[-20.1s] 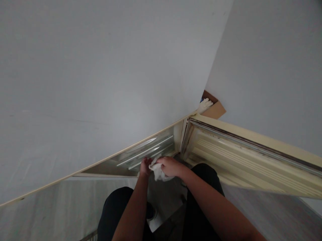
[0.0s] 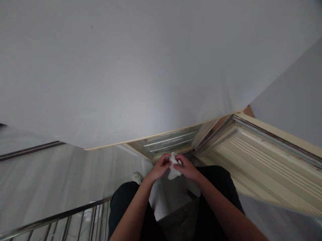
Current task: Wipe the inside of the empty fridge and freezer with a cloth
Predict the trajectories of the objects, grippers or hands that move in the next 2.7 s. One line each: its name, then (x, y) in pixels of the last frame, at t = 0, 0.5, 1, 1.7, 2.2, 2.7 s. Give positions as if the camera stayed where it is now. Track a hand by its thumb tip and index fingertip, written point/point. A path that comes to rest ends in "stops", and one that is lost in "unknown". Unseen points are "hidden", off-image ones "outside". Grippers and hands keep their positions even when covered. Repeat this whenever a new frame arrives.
white cloth: (174, 167) (172, 159) (172, 161) (174, 167) (171, 169) (174, 164)
left hand: (173, 164)/(171, 157) (175, 165)/(175, 156) (170, 161)/(171, 151) (171, 166)/(174, 154) (172, 156)/(172, 156) (171, 167)/(174, 155)
right hand: (174, 166)/(174, 163) (175, 163)/(175, 162) (172, 163)/(175, 155) (177, 160)/(179, 163) (180, 157)/(180, 160) (176, 165)/(178, 161)

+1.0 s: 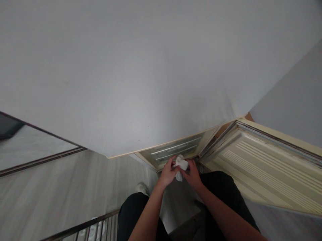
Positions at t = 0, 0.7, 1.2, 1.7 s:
white cloth: (180, 166) (183, 172) (179, 174) (182, 169)
right hand: (181, 168)/(182, 160) (186, 165)/(187, 168) (188, 162)/(188, 165) (184, 170)/(185, 166)

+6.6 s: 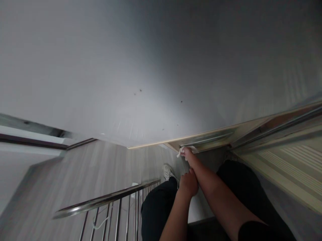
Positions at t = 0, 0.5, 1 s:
left hand: (194, 180)/(194, 174) (203, 184)/(201, 177) (249, 189)/(239, 170)

